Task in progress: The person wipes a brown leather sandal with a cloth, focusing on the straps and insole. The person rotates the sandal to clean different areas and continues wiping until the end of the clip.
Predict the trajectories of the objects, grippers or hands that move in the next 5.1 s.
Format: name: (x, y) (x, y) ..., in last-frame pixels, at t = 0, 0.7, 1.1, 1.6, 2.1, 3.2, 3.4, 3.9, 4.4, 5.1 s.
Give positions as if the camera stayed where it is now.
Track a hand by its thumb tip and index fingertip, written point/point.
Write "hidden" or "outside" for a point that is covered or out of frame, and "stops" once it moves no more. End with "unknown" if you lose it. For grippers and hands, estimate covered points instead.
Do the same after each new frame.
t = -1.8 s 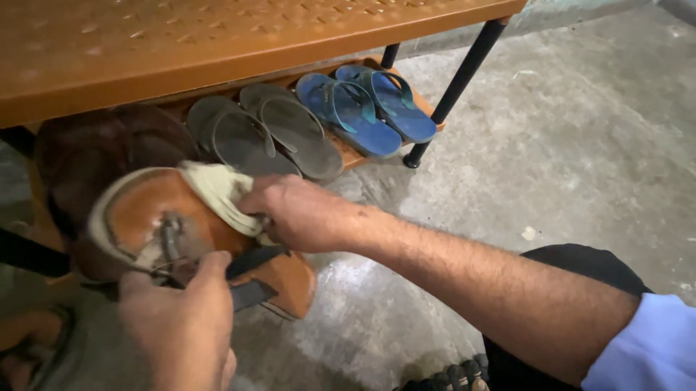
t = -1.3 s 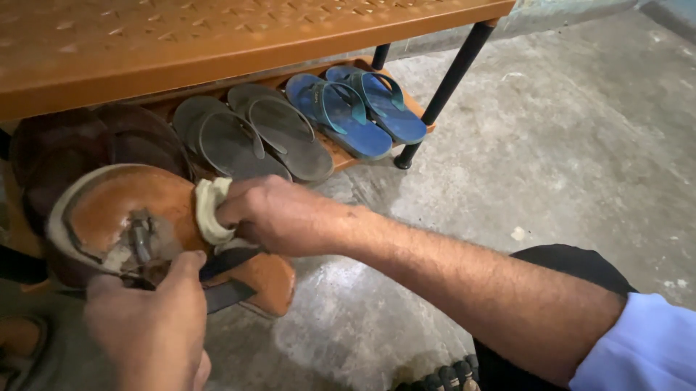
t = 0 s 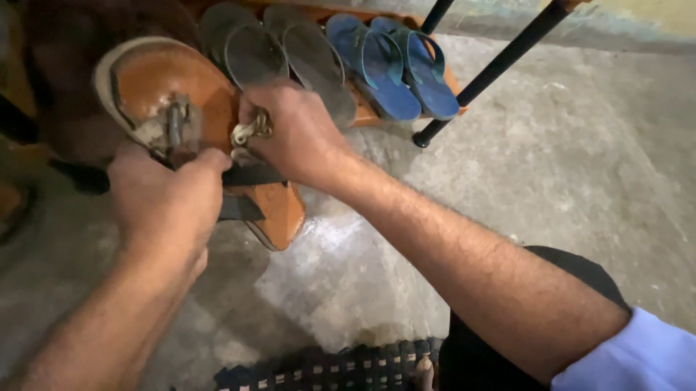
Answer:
brown leather sandal with black straps: (209, 136) (216, 159) (217, 156) (249, 204) (260, 214) (201, 147) (186, 160) (180, 149) (191, 140) (189, 153)
cream wiping cloth: (250, 130) (236, 102) (245, 121) (232, 84) (210, 110) (280, 140) (277, 158) (277, 161) (205, 153) (240, 153)
left hand: (219, 151)/(187, 129) (236, 165)/(206, 144) (237, 165)/(209, 142) (253, 176)/(220, 150) (258, 176)/(226, 161) (197, 152)/(163, 151) (162, 152)/(157, 162) (110, 143)/(134, 151) (167, 141)/(180, 146) (152, 155)/(168, 164)
right hand: (246, 135)/(244, 112) (246, 152)/(234, 133) (249, 148)/(239, 136) (211, 147)/(204, 143) (210, 150)/(191, 125) (284, 124)/(280, 119) (283, 150)/(291, 137) (280, 173)/(279, 157) (240, 161)/(217, 147) (241, 171)/(231, 156)

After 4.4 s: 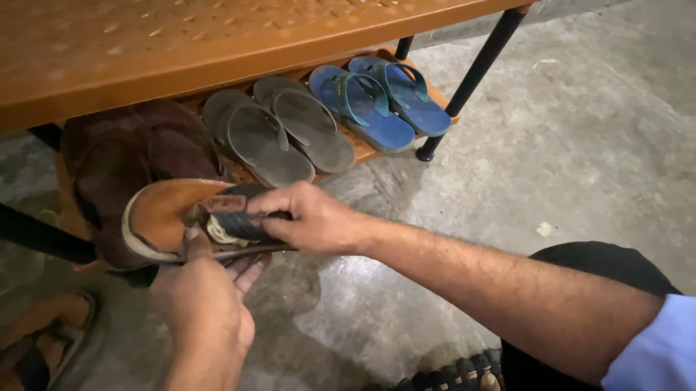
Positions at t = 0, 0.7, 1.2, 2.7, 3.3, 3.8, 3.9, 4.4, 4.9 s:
brown leather sandal with black straps: (212, 220) (213, 230) (184, 220) (244, 219) (169, 229) (166, 230) (166, 233) (128, 231) (162, 226)
cream wiping cloth: (226, 230) (257, 218) (303, 210) (281, 241) (278, 227) (271, 244) (266, 246) (290, 161) (238, 202)
left hand: (193, 229)/(204, 227) (182, 243)/(198, 244) (137, 232)/(148, 231) (208, 203)/(177, 207) (175, 205)/(187, 228) (178, 217)/(170, 225) (185, 229)/(172, 237) (153, 236)/(150, 262) (211, 223)/(172, 222)
right hand: (257, 229)/(235, 221) (260, 235)/(249, 223) (293, 190)/(297, 179) (266, 196)/(256, 212) (274, 184)/(263, 195) (256, 207)/(251, 221) (256, 206)/(255, 222) (293, 149)/(289, 138) (253, 211)/(237, 190)

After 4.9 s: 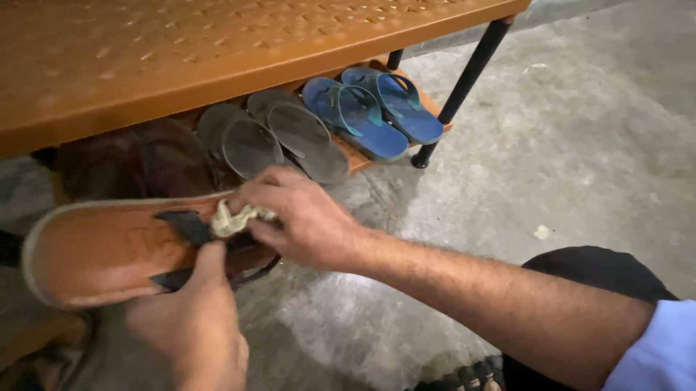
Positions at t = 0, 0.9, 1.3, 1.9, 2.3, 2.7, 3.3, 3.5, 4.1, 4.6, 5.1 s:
brown leather sandal with black straps: (163, 244) (171, 228) (183, 220) (206, 216) (239, 234) (222, 219) (247, 263) (218, 220) (228, 216) (217, 211) (227, 224)
cream wiping cloth: (237, 218) (223, 218) (265, 200) (266, 181) (199, 198) (245, 215) (208, 218) (241, 228) (254, 198) (245, 228) (262, 206)
left hand: (211, 240)/(173, 240) (225, 234)/(179, 223) (221, 232)/(186, 228) (219, 233)/(204, 241) (254, 245)/(235, 248) (242, 243)/(221, 243) (260, 253)/(241, 263) (235, 247)/(212, 257) (239, 240)/(235, 262) (222, 244)/(207, 270) (232, 250)/(222, 273)
right hand: (252, 227)/(236, 207) (246, 228)/(230, 208) (268, 206)/(255, 189) (271, 188)/(260, 170) (215, 205)/(200, 179) (250, 229)/(246, 205) (231, 225)/(227, 208) (255, 226)/(242, 223) (272, 219)/(254, 195) (253, 244)/(243, 236) (279, 213)/(267, 181)

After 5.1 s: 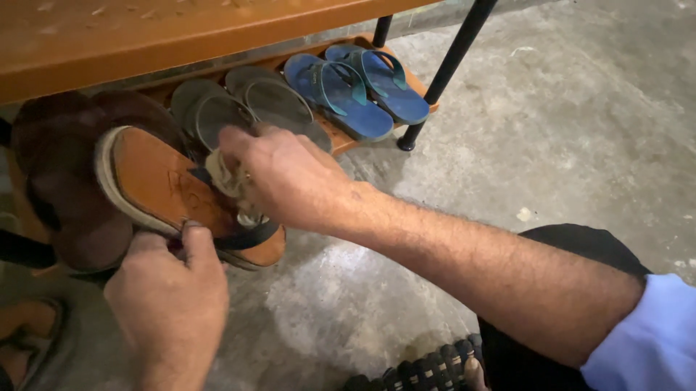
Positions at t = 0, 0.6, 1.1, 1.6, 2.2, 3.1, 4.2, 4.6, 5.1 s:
brown leather sandal with black straps: (190, 198) (193, 197) (194, 189) (147, 219) (201, 221) (218, 278) (239, 269) (201, 235) (197, 238)
cream wiping cloth: (228, 179) (232, 194) (228, 203) (255, 197) (251, 173) (232, 167) (190, 186) (235, 187) (149, 211)
left hand: (195, 225)/(186, 251) (206, 225)/(194, 246) (206, 225)/(188, 253) (151, 244)/(165, 265) (158, 249)/(182, 288) (222, 256)/(173, 248) (212, 217)/(228, 227) (168, 209)/(186, 213) (172, 223)/(173, 209)
right hand: (247, 187)/(234, 152) (256, 221)/(247, 204) (244, 237)/(246, 231) (271, 216)/(250, 165) (266, 196)/(251, 161) (247, 177)/(230, 130) (243, 214)/(206, 196) (273, 190)/(244, 188) (201, 215)/(163, 195)

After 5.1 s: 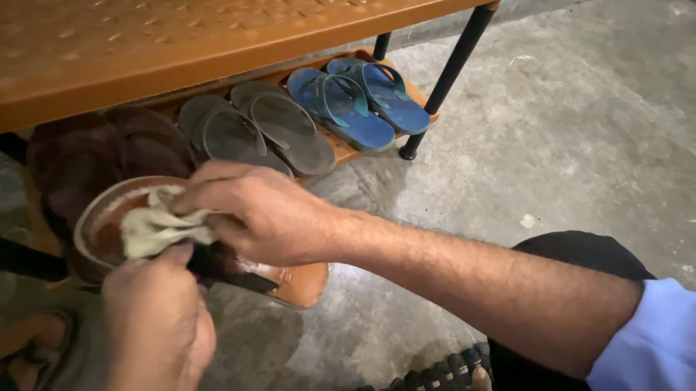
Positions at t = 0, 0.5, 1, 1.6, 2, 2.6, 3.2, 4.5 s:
brown leather sandal with black straps: (207, 250) (212, 257) (210, 250) (224, 213) (209, 211) (145, 250) (126, 257) (134, 248)
cream wiping cloth: (163, 225) (176, 221) (232, 213) (264, 228) (267, 228) (243, 203) (228, 217) (225, 198)
left hand: (183, 236)/(184, 222) (195, 236)/(194, 227) (204, 228)/(207, 236) (183, 220)/(196, 241) (166, 233)/(181, 236) (157, 249)/(167, 236) (173, 241)/(173, 228) (159, 238)/(157, 228)
right hand: (212, 228)/(177, 209) (232, 220)/(205, 200) (253, 233)/(243, 214) (251, 192)/(240, 204) (253, 186)/(241, 201) (251, 213)/(240, 169) (242, 232)/(209, 206) (250, 231)/(243, 212)

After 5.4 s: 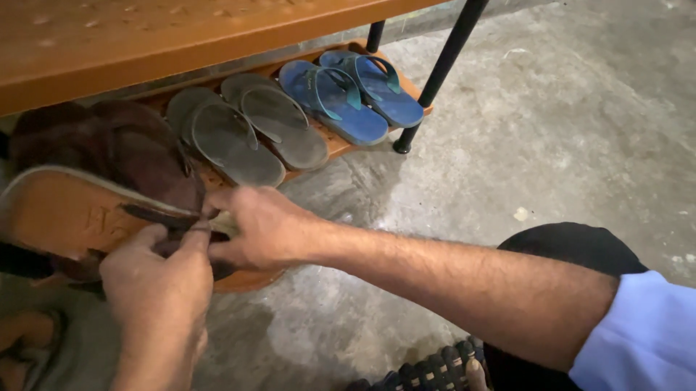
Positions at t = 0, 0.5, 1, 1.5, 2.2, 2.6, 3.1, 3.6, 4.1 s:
brown leather sandal with black straps: (147, 223) (126, 201) (125, 209) (163, 200) (135, 191) (122, 201) (123, 205) (130, 211) (159, 205)
cream wiping cloth: (222, 224) (216, 197) (189, 194) (201, 204) (203, 203) (207, 207) (217, 211) (200, 212) (210, 204)
left hand: (201, 223)/(192, 229) (167, 194)/(168, 213) (158, 215)/(162, 229) (209, 225)/(178, 257) (174, 225)/(140, 258) (172, 223)/(147, 256) (171, 228)/(150, 257) (171, 226)/(170, 259) (201, 227)/(192, 264)
right hand: (201, 254)/(201, 221) (204, 223)/(197, 198) (200, 228)/(194, 215) (212, 212)/(200, 193) (220, 210)/(212, 192) (228, 212)/(215, 188) (231, 213)/(231, 194) (240, 219)/(169, 190) (221, 210)/(185, 182)

